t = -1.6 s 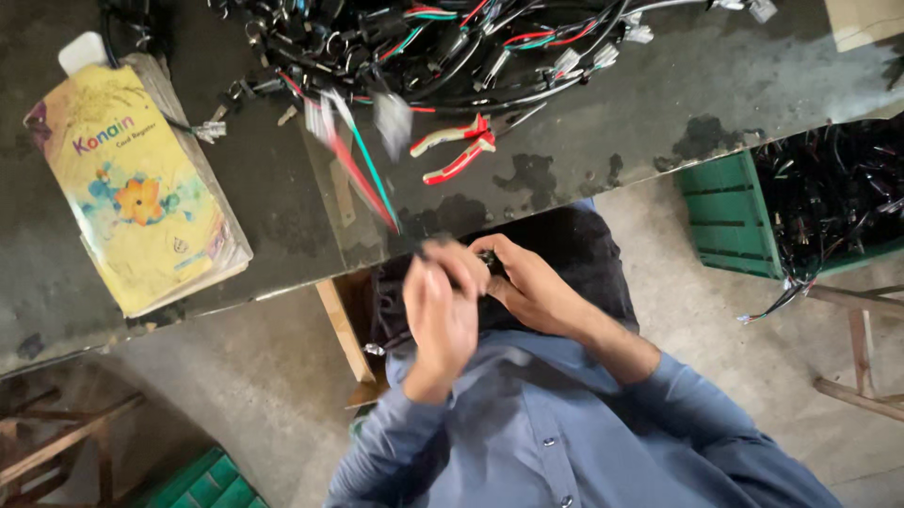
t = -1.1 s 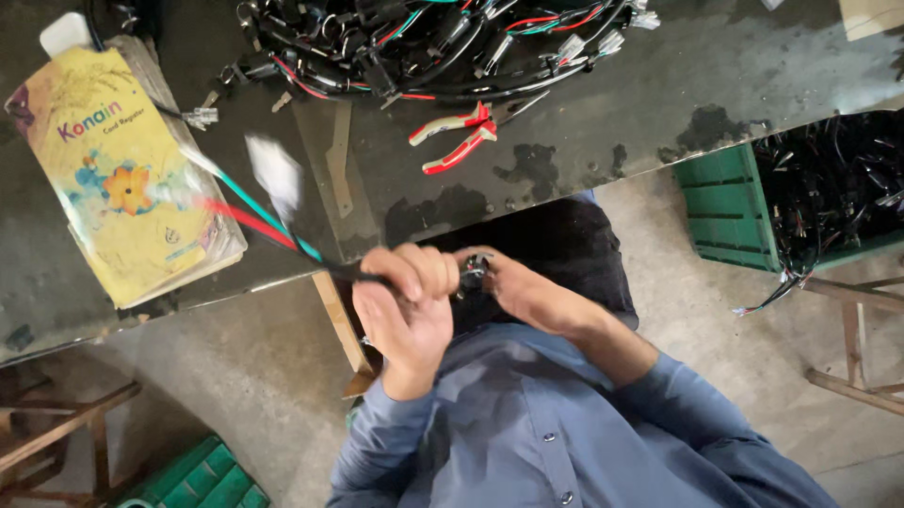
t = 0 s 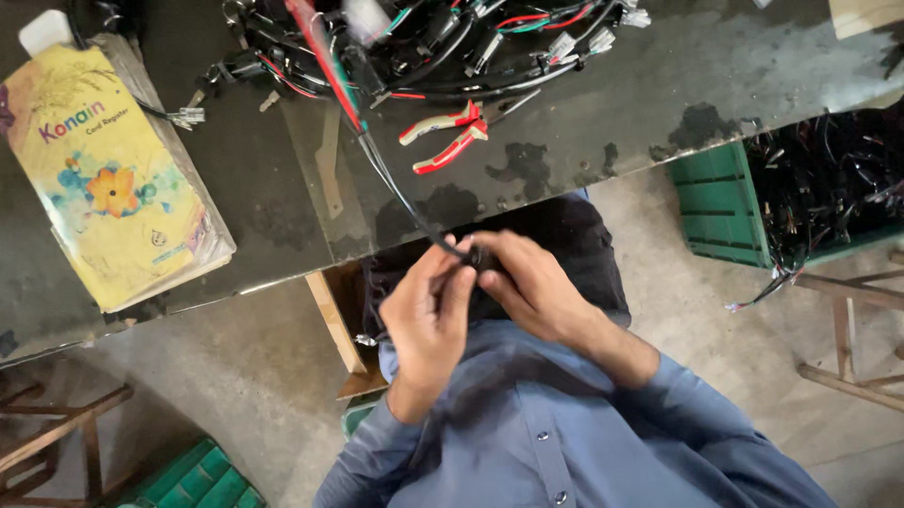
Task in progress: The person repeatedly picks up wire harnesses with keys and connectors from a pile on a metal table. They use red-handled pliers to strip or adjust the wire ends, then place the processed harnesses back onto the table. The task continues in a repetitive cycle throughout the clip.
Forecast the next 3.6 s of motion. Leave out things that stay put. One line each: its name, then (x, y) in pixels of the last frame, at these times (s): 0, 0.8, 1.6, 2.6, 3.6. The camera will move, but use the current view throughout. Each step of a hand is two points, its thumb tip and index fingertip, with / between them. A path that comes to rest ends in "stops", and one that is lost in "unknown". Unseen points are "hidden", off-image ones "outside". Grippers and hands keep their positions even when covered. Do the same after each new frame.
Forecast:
red and cream handled pliers: (459, 130) (459, 130) (459, 130) (465, 202) (488, 265)
black key switch wire harness: (417, 216) (389, 238) (379, 203) (519, 161) (472, 191)
left hand: (470, 267)/(448, 233) (484, 270)/(489, 248) (379, 204)/(412, 222) (475, 220)/(461, 206) (491, 281)/(476, 271)
right hand: (483, 277)/(478, 241) (491, 273)/(496, 254) (480, 288)/(480, 256) (540, 244)/(539, 212) (512, 251)/(510, 224)

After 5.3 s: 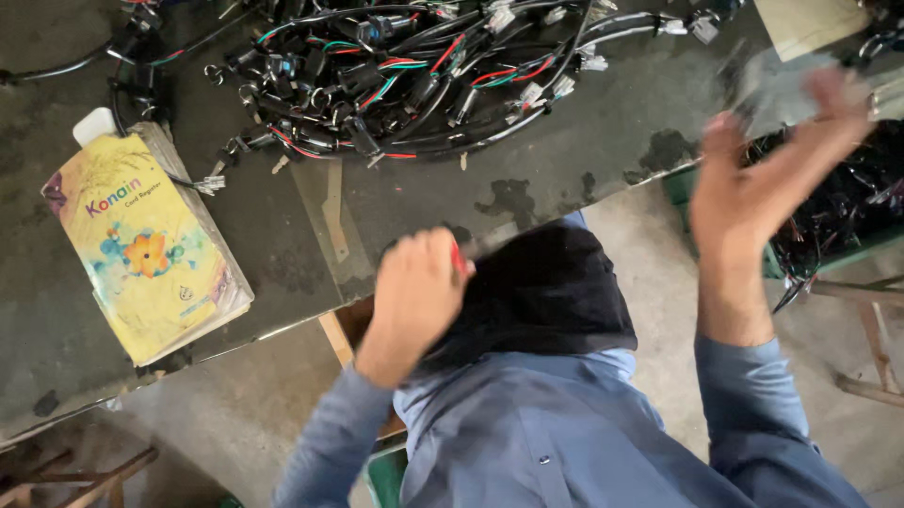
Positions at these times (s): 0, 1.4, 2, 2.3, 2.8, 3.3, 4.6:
red and cream handled pliers: (458, 260) (449, 203) stops
black key switch wire harness: hidden (406, 289) (363, 271) (406, 272) (360, 268) (403, 244) (424, 279)
left hand: (466, 274)/(448, 257) (402, 293)/(434, 299) (370, 280)/(400, 287) (422, 292)/(451, 301) (352, 280)/(393, 294) (462, 283)/(455, 265) (477, 304)/(483, 286)
right hand: (700, 144)/(752, 114) (481, 322)/(477, 308) (466, 316)/(480, 285) (473, 327)/(476, 302) (470, 322)/(467, 300) (481, 308)/(478, 273) (487, 303)/(488, 281)

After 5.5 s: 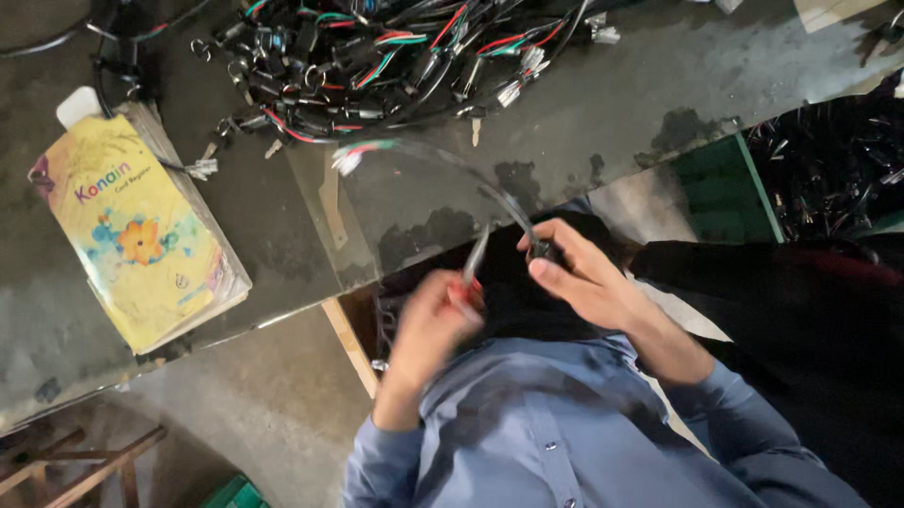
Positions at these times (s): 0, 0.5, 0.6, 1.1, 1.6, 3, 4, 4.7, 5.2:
red and cream handled pliers: (468, 282) (486, 283) (480, 288) (474, 293) (473, 302) (419, 161) stops
black key switch wire harness: (487, 188) (454, 230) (450, 218) (440, 232) (421, 315) hidden hidden hidden hidden
black key switch wire harness: hidden hidden hidden hidden hidden (489, 257) (166, 178) hidden hidden
black key switch wire harness: hidden hidden hidden hidden hidden (467, 136) (467, 136) (452, 182) (506, 259)
left hand: (475, 298)/(466, 288) (500, 303)/(491, 283) (489, 309)/(477, 289) (486, 306)/(466, 301) (485, 299)/(476, 275) (485, 280)/(474, 248) (254, 175)/(239, 150) (438, 231)/(455, 214) (488, 282)/(491, 278)
right hand: (530, 264)/(523, 245) (510, 284)/(502, 238) (505, 279)/(499, 245) (505, 276)/(502, 248) (515, 336)/(510, 312) (512, 223)/(490, 236) (479, 325)/(475, 229) (515, 249)/(494, 224) (536, 191)/(515, 188)

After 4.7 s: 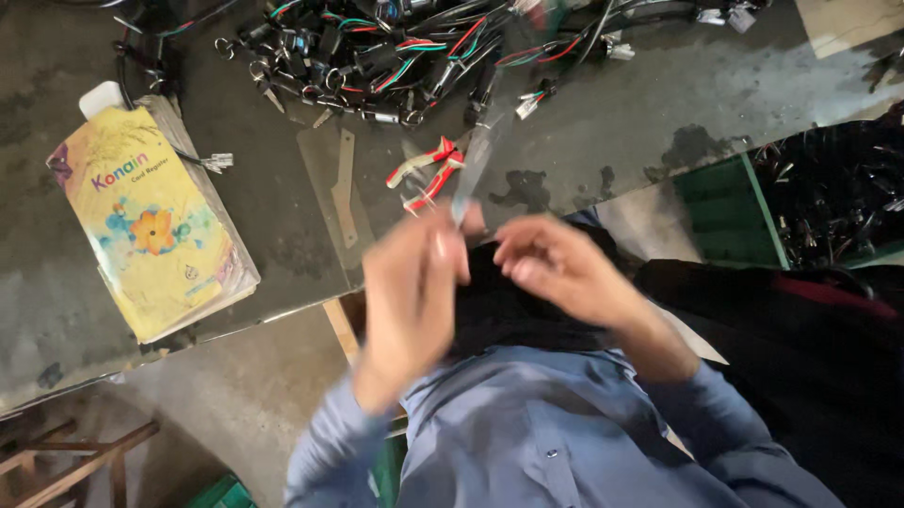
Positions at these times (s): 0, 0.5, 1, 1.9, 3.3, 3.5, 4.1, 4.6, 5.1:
red and cream handled pliers: (438, 162) (438, 162) (438, 162) (438, 162) (430, 219) (477, 323) (477, 291) (484, 289) (479, 299)
black key switch wire harness: (466, 190) (514, 268) (411, 270) (404, 226) (464, 193) (463, 225) (445, 226) (444, 226) (428, 275)
left hand: (451, 238)/(469, 222) (496, 291)/(500, 287) (407, 281)/(436, 278) (467, 277)/(444, 244) (443, 225)/(425, 214) (492, 332)/(481, 322) (480, 310)/(467, 297) (495, 306)/(481, 290) (494, 301)/(481, 287)
right hand: (525, 259)/(504, 233) (549, 203)/(527, 199) (482, 308)/(480, 278) (484, 294)/(475, 269) (510, 266)/(510, 239) (509, 296)/(500, 261) (499, 282)/(495, 254) (500, 281)/(505, 250) (508, 318)/(513, 292)

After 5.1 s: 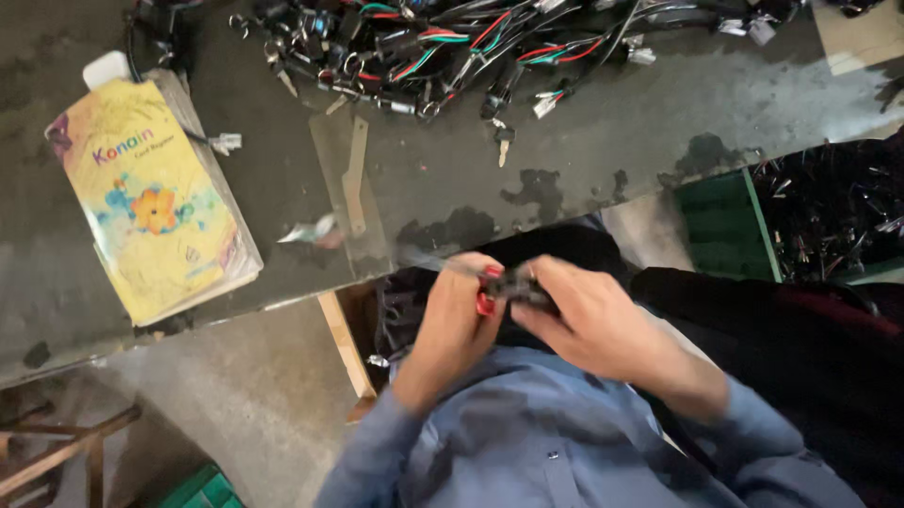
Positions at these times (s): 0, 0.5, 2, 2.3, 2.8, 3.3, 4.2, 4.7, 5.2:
red and cream handled pliers: (490, 288) (419, 221) (392, 175) (392, 175) (392, 175) (392, 175) (397, 181) (494, 275) (484, 291)
black key switch wire harness: hidden hidden (496, 242) (395, 276) (427, 215) (426, 240) (483, 192) (455, 232) (459, 220)
left hand: (503, 292)/(492, 277) (438, 243)/(412, 213) (487, 262)/(495, 282) (404, 285)/(440, 292) (469, 261)/(459, 239) (497, 278)/(491, 247) (401, 210)/(378, 179) (511, 286)/(499, 271) (491, 307)/(476, 291)
right hand: (520, 309)/(525, 283) (616, 90)/(660, 59) (573, 225)/(541, 215) (479, 301)/(483, 280) (489, 279)/(487, 244) (493, 279)/(496, 256) (514, 263)/(513, 231) (519, 296)/(502, 262) (509, 279)/(504, 252)

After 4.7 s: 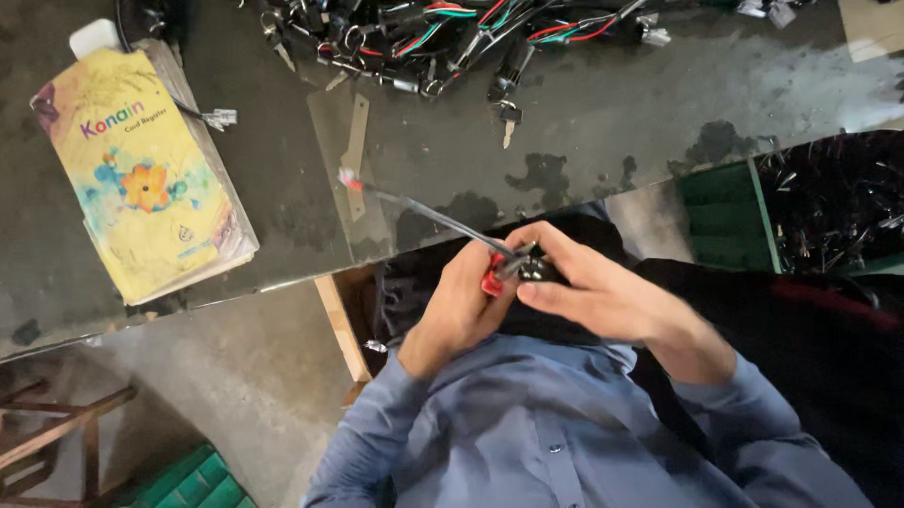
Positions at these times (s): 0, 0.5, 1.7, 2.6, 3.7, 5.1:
red and cream handled pliers: (499, 272) (488, 288) (447, 271) (395, 139) stops
black key switch wire harness: (459, 227) (463, 214) (710, 135) hidden hidden hidden
black key switch wire harness: hidden hidden hidden (462, 243) (438, 249) (426, 251)
left hand: (515, 283)/(504, 268) (493, 303)/(479, 287) (458, 275)/(442, 256) (486, 256)/(512, 266) (445, 269)/(473, 275) (477, 298)/(451, 263)
right hand: (524, 294)/(507, 259) (512, 276)/(508, 249) (606, 205)/(600, 188) (486, 337)/(474, 322) (489, 329)/(484, 305) (494, 306)/(495, 273)

